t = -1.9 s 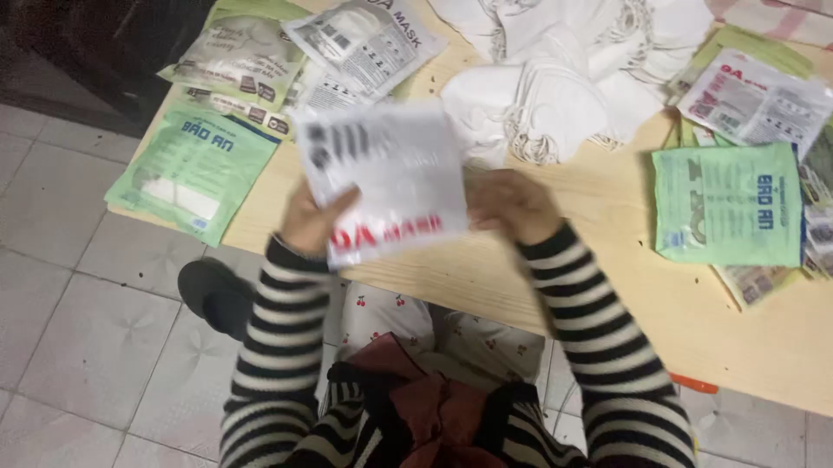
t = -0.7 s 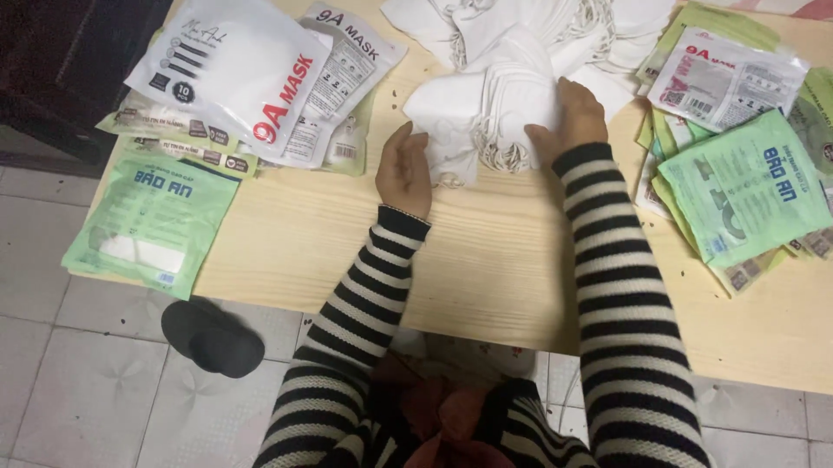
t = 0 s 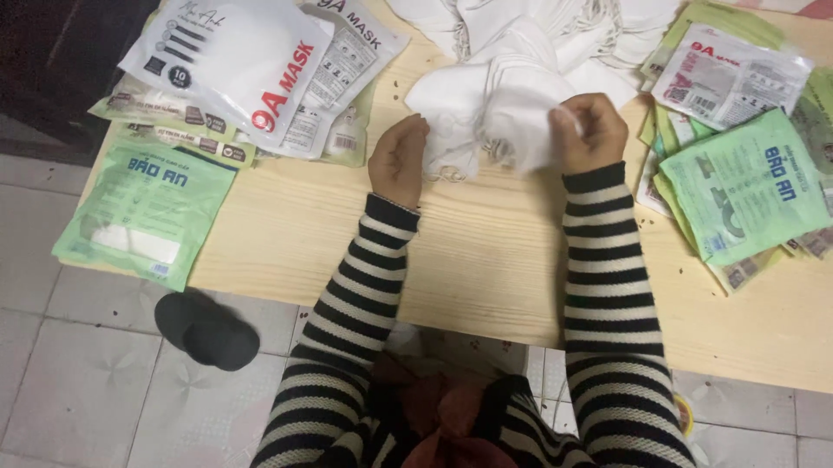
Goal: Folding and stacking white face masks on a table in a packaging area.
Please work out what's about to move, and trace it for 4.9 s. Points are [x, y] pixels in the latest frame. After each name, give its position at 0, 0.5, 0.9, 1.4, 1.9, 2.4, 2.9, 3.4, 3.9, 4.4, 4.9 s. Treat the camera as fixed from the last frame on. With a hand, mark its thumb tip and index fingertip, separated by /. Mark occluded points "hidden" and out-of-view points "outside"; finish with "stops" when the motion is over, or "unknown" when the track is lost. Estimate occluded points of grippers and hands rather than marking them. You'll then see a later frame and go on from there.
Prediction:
stack of folded white masks: [521, 120] [483, 190] [482, 197] [483, 194] [487, 203] [484, 203] [481, 198] [481, 198] [483, 193] [480, 192] [470, 192]
white face mask: hidden hidden hidden hidden [531, 102] [526, 102] [542, 121] [490, 195] hidden hidden hidden
white face mask: hidden hidden hidden hidden hidden hidden hidden [526, 101] [526, 101] [529, 104] [550, 135]
left hand: [418, 133]/[417, 116] [444, 153]/[458, 150] [457, 158]/[465, 162] [454, 145]/[468, 160] [469, 162]/[477, 161] [462, 169]/[474, 163] [460, 163]/[464, 156] [451, 158]/[460, 154] [461, 160]/[467, 151] [459, 165]/[475, 154] [453, 154]/[458, 148]
right hand: [555, 108]/[563, 107] [495, 160]/[498, 147] [483, 178]/[494, 157] [515, 163]/[518, 156] [496, 173]/[504, 170] [526, 114]/[560, 73] [576, 104]/[585, 96] [499, 167]/[506, 163] [539, 115]/[542, 111] [543, 115]/[563, 88] [593, 115]/[603, 108]

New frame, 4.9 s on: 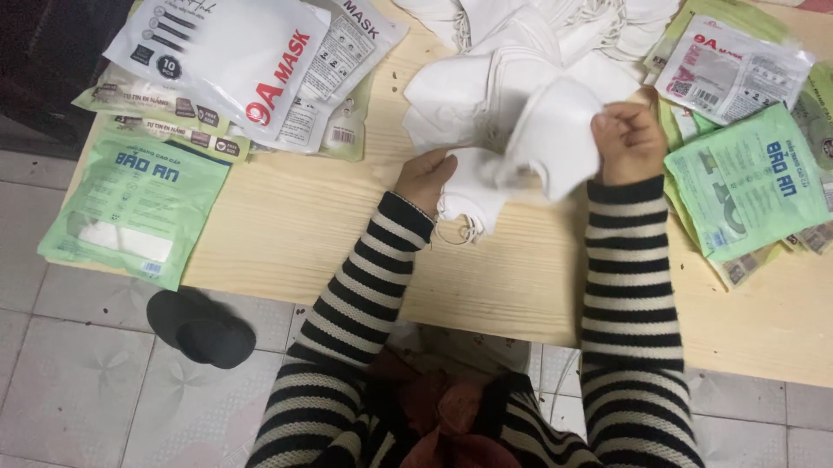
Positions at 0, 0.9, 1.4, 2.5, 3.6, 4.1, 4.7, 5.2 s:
white face mask: [556, 134] [496, 183] [513, 185] hidden hidden hidden hidden hidden
white face mask: hidden [531, 95] [531, 95] [524, 94] [503, 187] [502, 188] [498, 192] hidden
left hand: [457, 153]/[461, 147] [464, 155]/[472, 150] [454, 150]/[459, 142] [467, 164]/[478, 150] [459, 152]/[466, 144] [469, 155]/[476, 153] [461, 147]/[470, 144] [456, 163]/[460, 138]
right hand: [600, 113]/[611, 106] [521, 158]/[526, 154] [534, 148]/[536, 141] [533, 101]/[560, 71] [528, 159]/[534, 148] [522, 162]/[527, 155] [516, 164]/[520, 156] [540, 107]/[554, 94]

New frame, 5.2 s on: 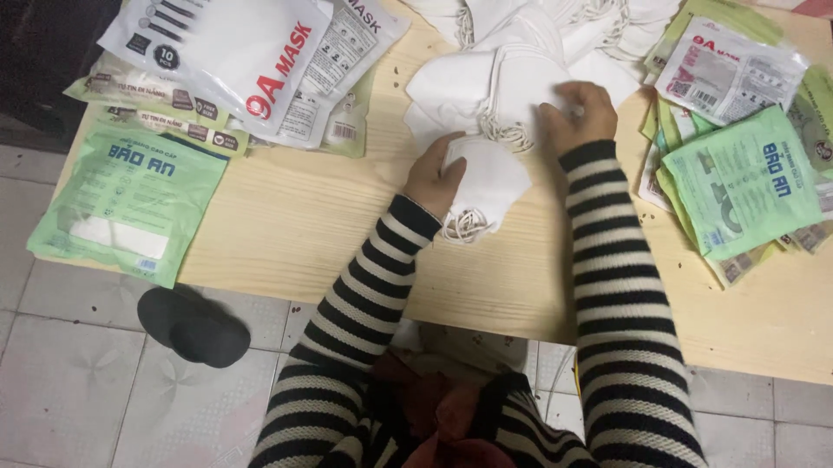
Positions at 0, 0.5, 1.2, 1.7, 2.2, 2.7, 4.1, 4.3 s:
stack of folded white masks: [485, 186] [486, 190] [481, 197] [490, 203] [478, 231] [491, 209] [480, 224] [480, 226]
white face mask: [527, 91] [528, 93] [530, 149] hidden hidden hidden hidden hidden
white face mask: hidden hidden [450, 88] [450, 88] [430, 90] hidden hidden hidden
left hand: [459, 161]/[464, 136] [462, 170]/[480, 161] [467, 142]/[481, 153] [476, 170]/[478, 168] [489, 184]/[467, 199] [480, 167]/[458, 185] [489, 176]/[476, 195] [487, 178]/[472, 195]
right hand: [543, 106]/[557, 93] [556, 99]/[572, 80] [571, 131]/[575, 124] [522, 125]/[523, 118] [452, 90]/[419, 53] unknown

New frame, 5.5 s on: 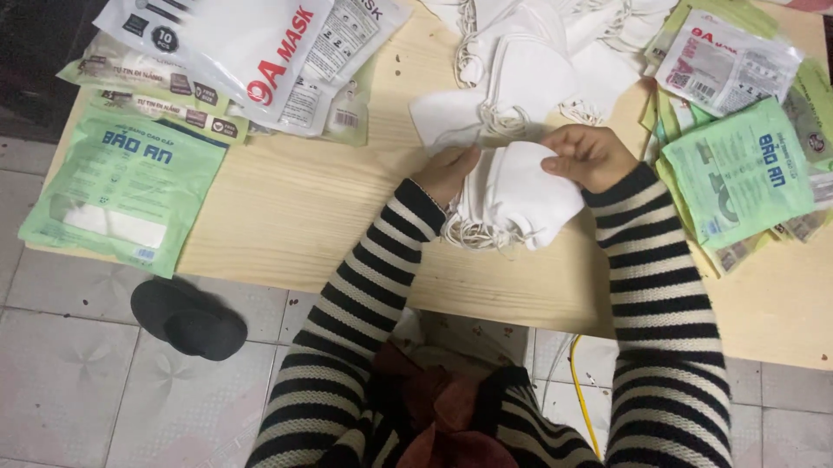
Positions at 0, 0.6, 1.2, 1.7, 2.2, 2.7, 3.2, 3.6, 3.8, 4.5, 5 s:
stack of folded white masks: [488, 199] [489, 201] [503, 205] [486, 220] [487, 219] [498, 207] [482, 199] [484, 204] [486, 200] [501, 191] [488, 172]
white face mask: [534, 191] [525, 178] [510, 203] hidden hidden hidden hidden hidden hidden hidden hidden
white face mask: [446, 117] [446, 117] [446, 117] [434, 121] [418, 89] [542, 123] [526, 191] [518, 191] [543, 171] hidden hidden
left hand: [473, 141]/[487, 156] [481, 157]/[490, 158] [492, 167]/[497, 159] [487, 173]/[485, 180] [486, 176]/[476, 182] [477, 162]/[482, 161] [481, 154]/[483, 157] [478, 164]/[480, 163] [473, 159]/[478, 153] [475, 156]/[476, 153] [454, 138]/[457, 142]
right hand: [540, 164]/[538, 149] [544, 148]/[545, 137] [515, 176]/[518, 167] [441, 119]/[440, 95] [431, 63]/[435, 55] [568, 96]/[578, 85] [527, 163]/[524, 153] [520, 159]/[522, 149] [549, 143]/[549, 131] [523, 130]/[528, 123] [533, 93]/[566, 62]

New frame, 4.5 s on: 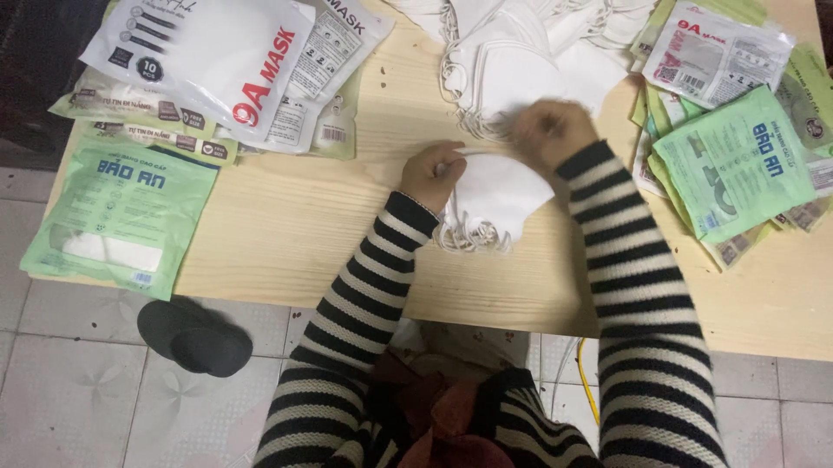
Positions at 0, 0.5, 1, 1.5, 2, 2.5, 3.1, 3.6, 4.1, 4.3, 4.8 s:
stack of folded white masks: [492, 196] [478, 178] [473, 178] [475, 162] [478, 173] [480, 179] [479, 178] [476, 179] [475, 180] [469, 180] [468, 184]
white face mask: [518, 81] [513, 87] [532, 95] [546, 115] [564, 106] [494, 171] hidden hidden hidden hidden hidden
white face mask: hidden hidden hidden hidden hidden [539, 101] [539, 101] [540, 111] [564, 111] [554, 141] [484, 170]
left hand: [463, 162]/[465, 159] [442, 146]/[445, 150] [437, 144]/[440, 145] [420, 125]/[424, 119] [441, 136]/[450, 134] [447, 138]/[458, 134] [449, 141]/[460, 132] [446, 140]/[454, 131] stops
right hand: [510, 133]/[515, 127] [520, 95]/[551, 62] [553, 92]/[570, 80] [574, 116]/[583, 104] [611, 92]/[616, 93] [517, 145]/[522, 141] [527, 129]/[530, 129] [560, 132]/[584, 106] [602, 108]/[619, 99] [583, 128]/[594, 110] [509, 153]/[516, 143]

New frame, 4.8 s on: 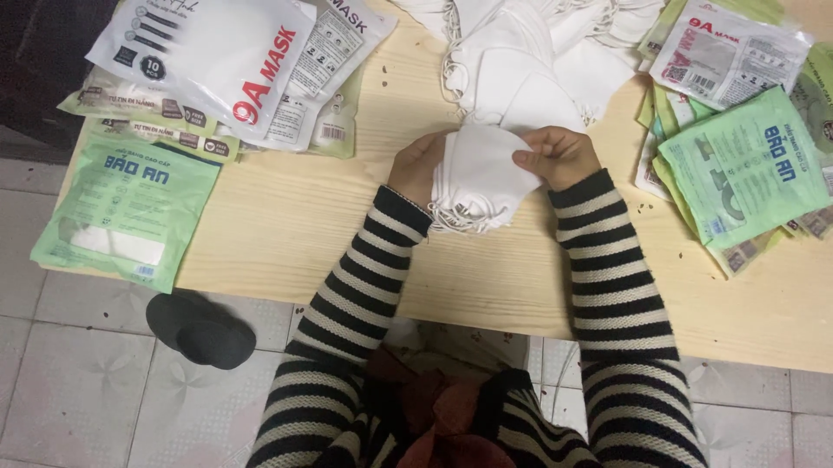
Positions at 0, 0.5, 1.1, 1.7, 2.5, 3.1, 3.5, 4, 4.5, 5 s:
stack of folded white masks: [471, 185] [470, 186] [476, 180] [482, 179] [469, 182] [482, 178] [484, 177] [483, 180] stops
white face mask: [541, 101] [541, 101] [541, 101] [545, 114] [505, 164] hidden hidden hidden hidden hidden
white face mask: hidden hidden hidden hidden [514, 82] [514, 82] [513, 89] [558, 103] hidden hidden
left hand: [446, 136]/[456, 131] [446, 138]/[454, 125] [447, 130]/[457, 125] [448, 140]/[453, 132] [447, 136]/[454, 134] [454, 142]/[459, 128] [451, 147]/[457, 128] [447, 154]/[467, 147] [464, 154]/[464, 150] [459, 154]/[466, 158]
right hand: [514, 154]/[522, 143] [521, 140]/[529, 130] [498, 155]/[503, 149] [550, 138]/[589, 103] [529, 135]/[532, 130] [511, 134]/[510, 139] [535, 99]/[570, 65] [590, 103]/[597, 105] [529, 137]/[541, 141] [501, 85]/[548, 58]

